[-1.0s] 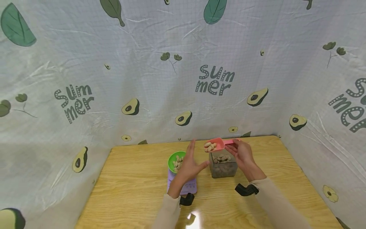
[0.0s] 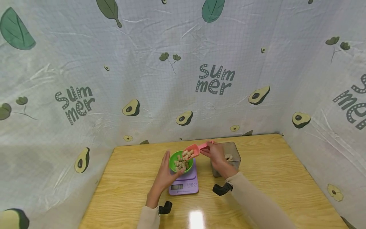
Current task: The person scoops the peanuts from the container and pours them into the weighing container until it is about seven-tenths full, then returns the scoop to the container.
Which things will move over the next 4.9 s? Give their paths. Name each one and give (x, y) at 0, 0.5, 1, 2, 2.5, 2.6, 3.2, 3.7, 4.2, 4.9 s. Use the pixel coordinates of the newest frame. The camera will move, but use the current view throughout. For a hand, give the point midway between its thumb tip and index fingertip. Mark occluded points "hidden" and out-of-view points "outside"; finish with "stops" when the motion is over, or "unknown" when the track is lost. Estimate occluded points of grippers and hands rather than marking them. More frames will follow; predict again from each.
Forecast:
pink plastic scoop: (194, 151) (189, 153) (194, 149) (234, 143) (232, 151) (232, 151) (230, 155) stops
left hand: (174, 160) (175, 164) (174, 163) (212, 152) (214, 153) stops
right hand: (204, 142) (192, 144) (197, 144) (245, 138) (233, 143) (232, 144) (231, 148) (228, 148) stops

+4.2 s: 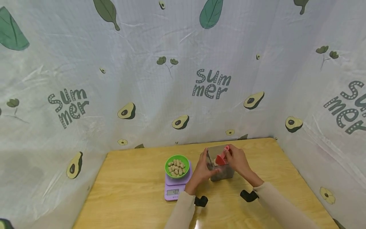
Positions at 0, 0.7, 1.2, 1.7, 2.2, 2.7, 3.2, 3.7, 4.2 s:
pink plastic scoop: (222, 159) (223, 160) (223, 159) (218, 159) (218, 159) (219, 160) (221, 156) (225, 155) (228, 154)
right hand: (223, 151) (224, 152) (225, 149) (220, 149) (221, 149) (224, 151) (230, 148) (237, 149) (242, 150)

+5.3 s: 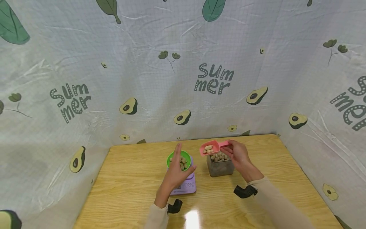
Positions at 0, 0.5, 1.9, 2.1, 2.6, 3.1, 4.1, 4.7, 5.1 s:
pink plastic scoop: (213, 147) (198, 149) (204, 145) (219, 144) (228, 147) (223, 148) (222, 151) (218, 152) (224, 154)
left hand: (185, 154) (172, 159) (174, 159) (185, 156) (213, 153) stops
right hand: (225, 141) (209, 142) (215, 138) (231, 139) (231, 141) (222, 144) (222, 143) (218, 144) (223, 145)

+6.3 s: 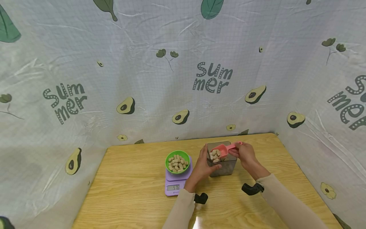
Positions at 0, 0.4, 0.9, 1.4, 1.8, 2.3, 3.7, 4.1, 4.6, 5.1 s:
pink plastic scoop: (223, 150) (226, 149) (227, 146) (226, 145) (216, 145) (201, 148) (188, 149) (211, 144) (228, 144) (221, 148)
left hand: (212, 153) (211, 153) (208, 152) (204, 149) (195, 150) (177, 156) (170, 164) (176, 158) (208, 152) (212, 152)
right hand: (232, 143) (237, 142) (238, 139) (236, 137) (227, 138) (211, 141) (188, 147) (223, 138) (236, 137) (218, 141)

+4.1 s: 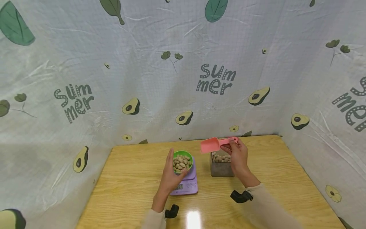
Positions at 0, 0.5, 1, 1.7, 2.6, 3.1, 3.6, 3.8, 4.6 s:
pink plastic scoop: (214, 144) (231, 145) (224, 149) hidden (225, 155) (227, 153) (231, 151) (232, 151) (231, 146)
left hand: (179, 158) (211, 152) (215, 153) (217, 153) (217, 153) (216, 154) (216, 153) (216, 153) (209, 150)
right hand: (226, 139) (239, 138) (222, 142) unknown

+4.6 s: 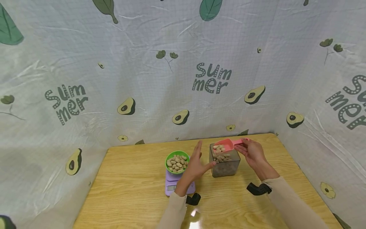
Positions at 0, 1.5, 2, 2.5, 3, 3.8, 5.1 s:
pink plastic scoop: (228, 145) (192, 150) (184, 152) (198, 147) (227, 141) (221, 151) (228, 153)
left hand: (206, 150) (170, 161) (170, 163) (170, 161) (197, 154) (214, 152) (213, 155)
right hand: (240, 138) (200, 141) (184, 144) (206, 140) (238, 135) (219, 145) (238, 145)

